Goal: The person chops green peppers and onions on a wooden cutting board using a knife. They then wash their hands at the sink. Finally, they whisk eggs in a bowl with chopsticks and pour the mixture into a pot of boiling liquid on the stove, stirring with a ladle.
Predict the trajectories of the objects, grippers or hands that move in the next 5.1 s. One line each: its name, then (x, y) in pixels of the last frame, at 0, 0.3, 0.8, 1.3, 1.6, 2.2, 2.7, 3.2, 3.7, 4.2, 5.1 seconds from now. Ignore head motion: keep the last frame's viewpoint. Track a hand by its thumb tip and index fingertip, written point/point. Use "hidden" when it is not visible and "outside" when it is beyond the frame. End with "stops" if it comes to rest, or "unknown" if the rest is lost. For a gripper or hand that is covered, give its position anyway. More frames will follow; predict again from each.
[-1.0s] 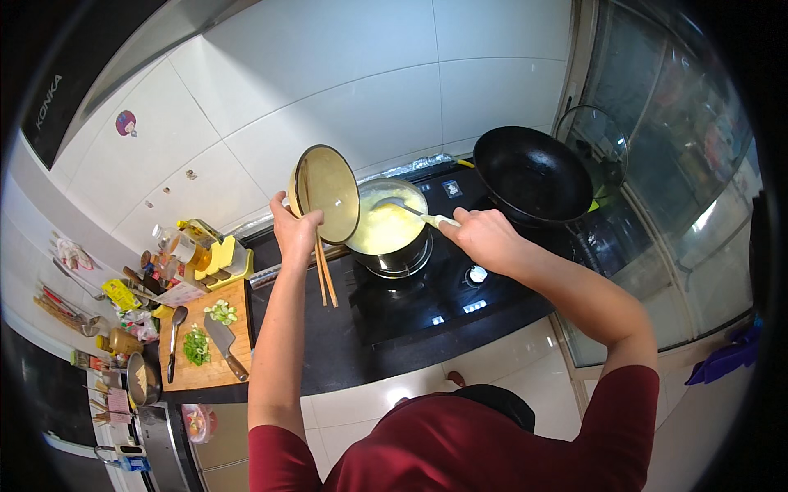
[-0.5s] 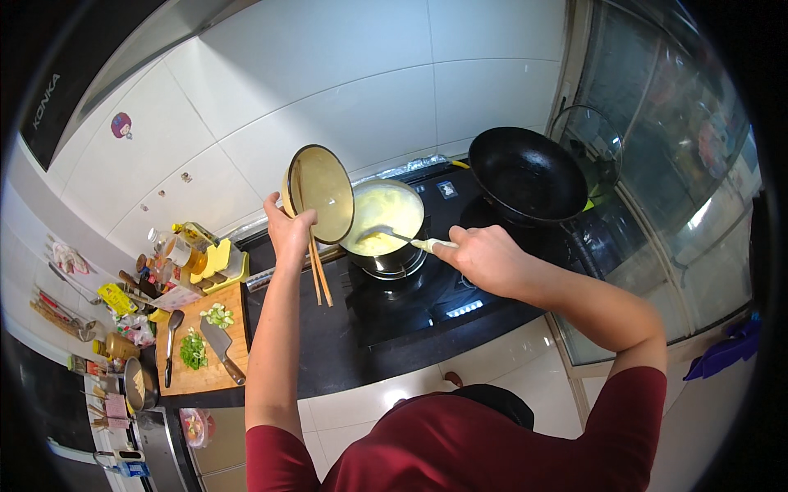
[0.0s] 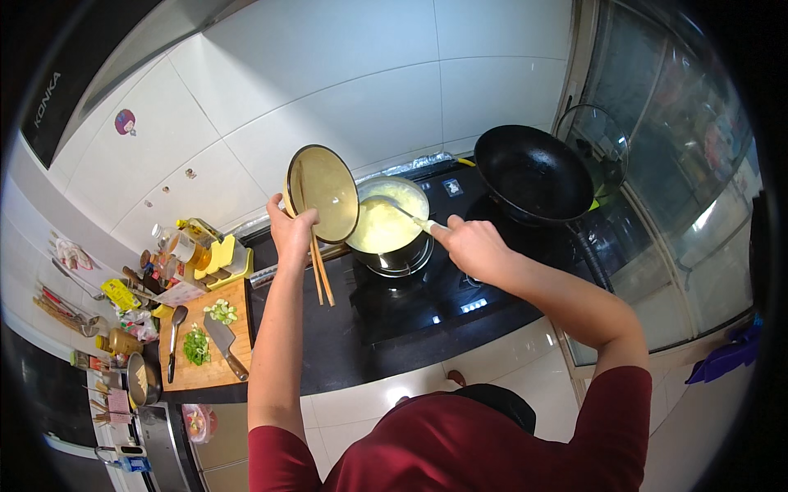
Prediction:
yellow bowl with brown rim: (323, 193) (320, 194) (315, 194) (320, 191) (324, 192) (323, 196) (323, 208) (320, 217) (322, 226) (322, 226) (313, 223)
pair of wooden chopsticks: (314, 242) (311, 242) (305, 241) (303, 234) (301, 235) (307, 241) (360, 230) (424, 207) (440, 227) (437, 236) (439, 261)
metal ladle with cream handle: (416, 220) (426, 219) (423, 231) (433, 209) (424, 232) (429, 242) (429, 242) (429, 242) (419, 237) stops
left hand: (312, 215)/(280, 196) (310, 217)/(279, 198) (305, 217)/(275, 199) (304, 212)/(289, 200) (306, 215)/(306, 209) (309, 220)/(310, 213) (309, 223)/(305, 218) (300, 233)/(305, 223) (299, 253)/(303, 235) (305, 254)/(297, 235) (288, 245)/(291, 236)
right hand: (456, 244)/(442, 230) (469, 236)/(451, 220) (458, 230)/(450, 231) (482, 234)/(468, 216) (469, 258)/(455, 244) (362, 280)/(337, 244) (349, 239)/(358, 233) (419, 192)/(428, 196) (431, 233)/(438, 229) (433, 253)/(439, 247) (435, 277)/(441, 272)

